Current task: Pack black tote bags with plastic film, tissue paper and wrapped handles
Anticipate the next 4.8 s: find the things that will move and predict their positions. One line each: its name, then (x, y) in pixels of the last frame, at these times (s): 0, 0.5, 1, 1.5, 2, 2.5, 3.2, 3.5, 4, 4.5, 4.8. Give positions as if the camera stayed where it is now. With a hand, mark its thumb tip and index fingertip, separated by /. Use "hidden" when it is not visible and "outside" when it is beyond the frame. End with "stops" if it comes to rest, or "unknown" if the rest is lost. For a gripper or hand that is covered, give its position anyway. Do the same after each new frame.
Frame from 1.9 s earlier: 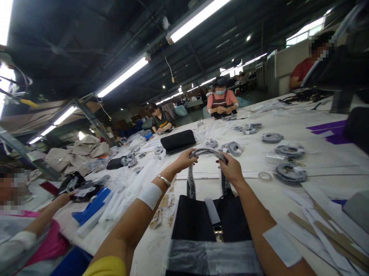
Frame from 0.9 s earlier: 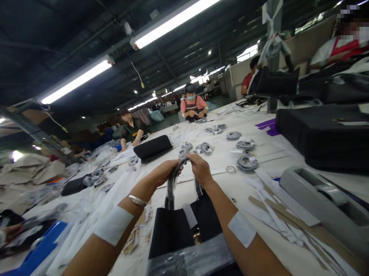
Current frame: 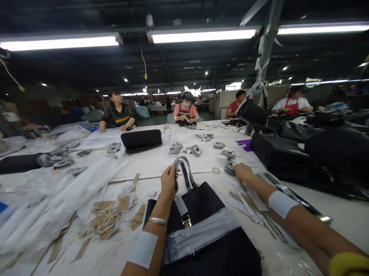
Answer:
black tote bag with plastic film band: (197, 232) (197, 235) (195, 237) (194, 237) (189, 237) (190, 236) (190, 237) (192, 236) stops
coiled plastic-wrapped strap: (231, 168) (213, 160) (183, 190) (183, 182) (179, 171) (183, 171) (187, 168) (189, 167) (187, 169) stops
brown and white paper strip: hidden hidden hidden hidden hidden hidden hidden hidden hidden (235, 197) (227, 180)
left hand: (176, 163)/(178, 169) (176, 164)/(180, 168) (177, 166)/(181, 171) (176, 166)/(180, 166) (173, 168)/(175, 167) (178, 169)/(179, 168) (184, 171)/(184, 169) stops
right hand: (227, 164)/(228, 161) (216, 150)/(212, 158) (188, 200)/(186, 195) (181, 180)/(184, 184) (173, 177)/(174, 175) (182, 168)/(179, 174) (186, 168)/(184, 172) (187, 168)/(185, 170) (235, 184)/(233, 184) (237, 200)/(237, 196) (225, 176)/(225, 176)

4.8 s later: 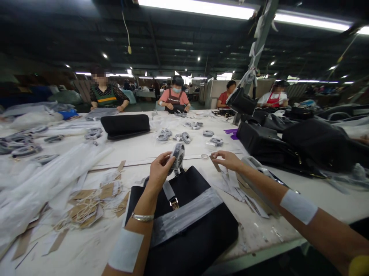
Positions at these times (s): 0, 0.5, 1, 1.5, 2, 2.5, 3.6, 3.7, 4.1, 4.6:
brown and white paper strip: (216, 164) (207, 166) (209, 163) stops
brown and white paper strip: hidden hidden (207, 171) (184, 161) (172, 158) (174, 157) (172, 160) (173, 160) (174, 159) (176, 158)
left hand: (176, 157)/(173, 153) (176, 157)/(173, 153) (176, 157)/(172, 153) (170, 154)/(167, 151) (171, 157)/(170, 152) (176, 161)/(173, 154) (174, 161)/(173, 156) (175, 162)/(173, 156) (173, 159)/(174, 158) (176, 164)/(178, 155)
right hand: (213, 161)/(213, 161) (211, 173)/(209, 172) (213, 170)/(212, 172) (189, 161)/(188, 162) (174, 157)/(172, 158) (177, 155)/(175, 160) (176, 161)/(175, 161) (175, 161)/(175, 162) (175, 159)/(175, 162) (176, 160)/(177, 160)

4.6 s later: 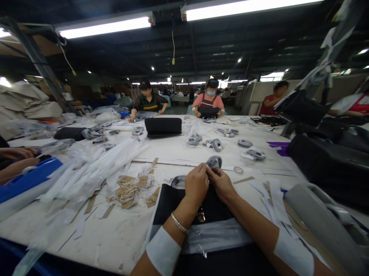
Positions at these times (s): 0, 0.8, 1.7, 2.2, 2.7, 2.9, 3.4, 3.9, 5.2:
coiled plastic-wrapped strap: (214, 163) (206, 161) (206, 162) (206, 161) (209, 162) stops
piece of clear tape: hidden hidden hidden outside (312, 230) (239, 185) (209, 168) (211, 170) hidden
right hand: (207, 168)/(208, 169) (218, 172)/(215, 169) outside outside (320, 233)/(309, 227) (244, 185)/(238, 185) (209, 166)/(213, 176) (211, 173)/(214, 173) (207, 160)/(212, 153)

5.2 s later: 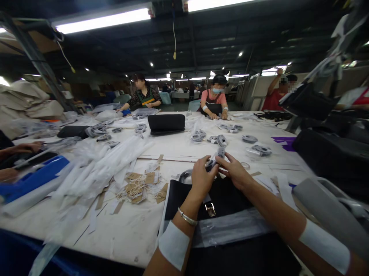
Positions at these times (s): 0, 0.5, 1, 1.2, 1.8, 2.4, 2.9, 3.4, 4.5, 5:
coiled plastic-wrapped strap: (216, 159) (201, 161) stops
brown hang tag with string: hidden hidden hidden hidden (154, 164) (161, 154) (183, 153) (190, 157) (190, 171) (192, 175)
left hand: (216, 165)/(211, 156) (194, 154)/(193, 147) (206, 151)/(206, 147) (184, 148)/(184, 144) (159, 155)/(157, 157) (166, 135)/(165, 131) (193, 134)/(191, 131) (195, 133)/(191, 129) (189, 173)/(188, 171) (181, 174)/(179, 172)
right hand: (215, 156)/(219, 149) (201, 143)/(197, 143) (195, 157)/(194, 156) (195, 155)/(192, 156) (196, 151)/(193, 152) (192, 151)/(188, 149) (188, 160)/(184, 149) (190, 155)/(189, 143) (190, 168)/(191, 175) (191, 180)/(184, 173)

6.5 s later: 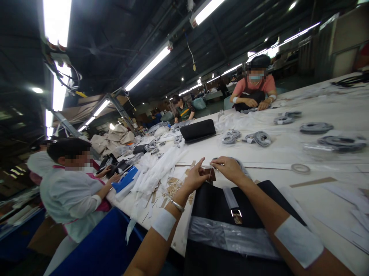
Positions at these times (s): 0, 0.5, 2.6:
brown hang tag with string: (210, 175) (191, 169) hidden
left hand: (211, 177)/(205, 158) (194, 170)/(191, 166) unknown
right hand: (212, 163)/(210, 164) (214, 173)/(211, 173) unknown

